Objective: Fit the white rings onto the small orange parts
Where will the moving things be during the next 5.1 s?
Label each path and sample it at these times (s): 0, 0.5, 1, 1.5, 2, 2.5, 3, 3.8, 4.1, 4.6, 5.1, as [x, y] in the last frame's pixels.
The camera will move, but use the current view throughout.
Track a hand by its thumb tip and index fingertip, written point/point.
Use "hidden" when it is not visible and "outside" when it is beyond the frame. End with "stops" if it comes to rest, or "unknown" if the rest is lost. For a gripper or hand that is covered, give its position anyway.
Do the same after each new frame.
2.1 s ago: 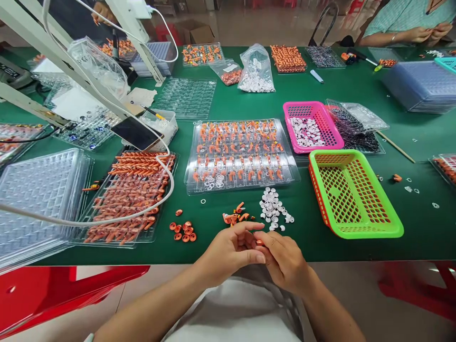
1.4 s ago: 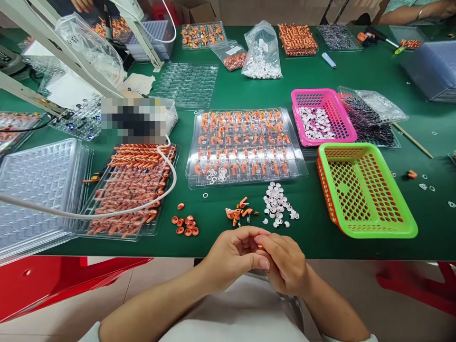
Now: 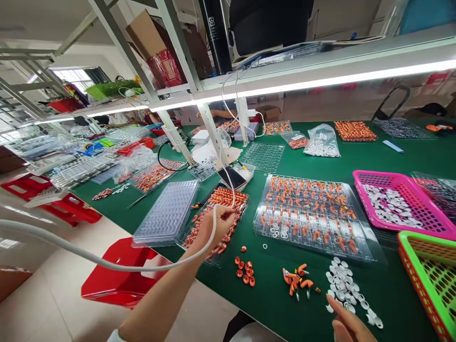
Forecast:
small orange earbud part with yellow tab: hidden hidden hidden hidden [306, 281] [317, 280] [321, 289] [326, 302] [329, 302] [329, 319] [327, 331]
left hand: [237, 217]/[238, 215] [237, 209]/[238, 210] [245, 218]/[245, 216] [301, 291]/[305, 279] [299, 292]/[306, 276] [300, 289]/[306, 274] [311, 291]/[314, 294] [320, 299]/[327, 305] [323, 303]/[329, 309] [333, 320]/[328, 315] [331, 328]/[323, 323]

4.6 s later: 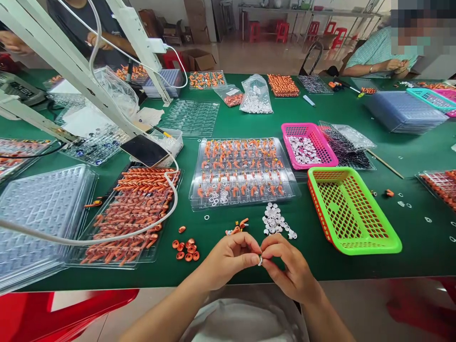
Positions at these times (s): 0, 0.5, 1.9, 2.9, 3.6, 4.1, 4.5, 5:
small orange earbud part with yellow tab: [261, 259] [259, 270] [259, 271] [279, 256] [291, 262] [278, 265] [273, 265] [271, 265]
thin white ring: hidden hidden hidden hidden [227, 196] [280, 261] [274, 261] [272, 261]
left hand: [263, 260]/[260, 256] [261, 268]/[256, 265] [259, 264]/[255, 272] [218, 215]/[218, 221] [228, 194]/[233, 194] [273, 262]/[285, 259] [271, 261]/[278, 259] [270, 259]/[273, 259]
right hand: [267, 262]/[264, 263] [264, 269]/[261, 268] [265, 272]/[263, 271] [283, 255]/[283, 261] [294, 259]/[291, 263] [281, 260]/[278, 260] [276, 259]/[273, 262] [273, 259]/[272, 262]

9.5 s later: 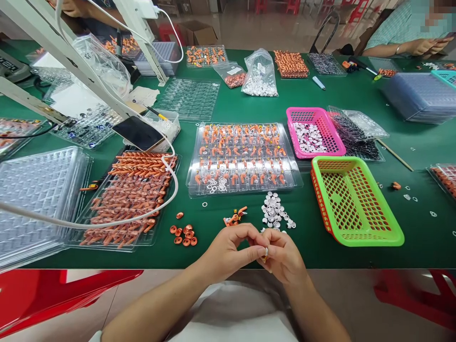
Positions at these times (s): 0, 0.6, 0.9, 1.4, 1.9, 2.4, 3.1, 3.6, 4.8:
small orange earbud part with yellow tab: [265, 255] [266, 254] [265, 253] [265, 252] [265, 252] [267, 246] [263, 250] [276, 257] [288, 270]
thin white ring: [266, 251] [268, 250] [266, 249] [267, 248] [266, 249] [267, 243] [263, 245] [276, 254] [287, 265]
left hand: [267, 250]/[265, 250] [268, 248]/[266, 251] [266, 247]/[267, 249] [265, 246]/[265, 250] [263, 244]/[267, 247] [262, 244]/[266, 247] [255, 241]/[257, 249] [205, 180]/[211, 181] [262, 233]/[267, 236]
right hand: [267, 247]/[267, 250] [267, 247]/[266, 251] [267, 245]/[266, 250] [266, 245]/[266, 249] [267, 245]/[267, 249] [270, 241]/[270, 248] [267, 246]/[267, 251] [279, 251]/[280, 257] [290, 262]/[291, 266]

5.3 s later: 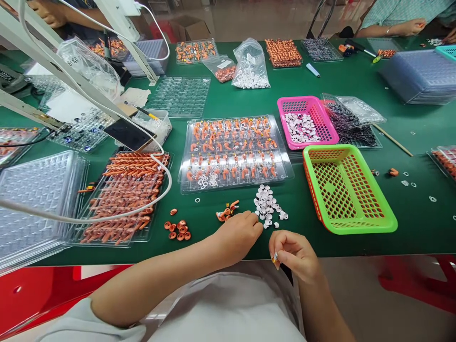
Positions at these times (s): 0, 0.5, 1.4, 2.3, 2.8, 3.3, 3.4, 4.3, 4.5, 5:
small orange earbud part with yellow tab: [276, 259] [277, 245] [254, 245] [259, 237] [258, 237] [258, 237] [258, 238] [259, 240] stops
small white plastic disc: hidden [261, 231] [250, 234] [257, 238] [257, 238] [257, 238] [257, 239] [258, 241] stops
left hand: [252, 231]/[254, 236] [259, 232]/[266, 230] [256, 243]/[258, 234] [256, 242]/[262, 238] [257, 240]/[262, 237] [255, 241]/[262, 238] [256, 242]/[262, 239] [258, 244]/[264, 242] stops
right hand: [276, 253]/[280, 258] [281, 241]/[282, 248] [262, 253]/[256, 257] [265, 238]/[267, 245] [264, 237]/[266, 244] [264, 238]/[267, 245] [264, 239]/[267, 245] [261, 239]/[266, 245] stops

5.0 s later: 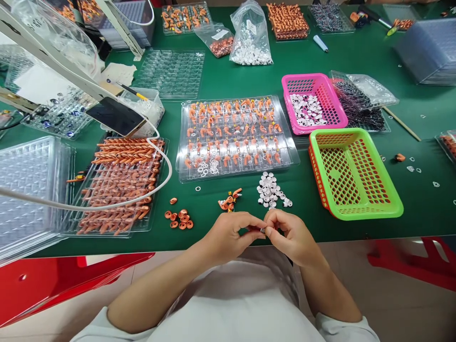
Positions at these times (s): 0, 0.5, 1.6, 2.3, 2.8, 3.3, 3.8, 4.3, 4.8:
left hand: [262, 232]/[268, 230] [262, 231]/[265, 227] [258, 224]/[266, 219] [261, 225]/[263, 222] [261, 226]/[261, 226] [260, 227]/[261, 227] [259, 224]/[259, 226] [261, 230]/[262, 230] [253, 232]/[256, 217]
right hand: [267, 229]/[271, 234] [266, 228]/[270, 234] [265, 222]/[260, 223] [265, 229]/[261, 224] [267, 232]/[265, 224] [267, 229]/[262, 224] [266, 231]/[260, 219] [264, 237]/[259, 227] [262, 233]/[259, 233]

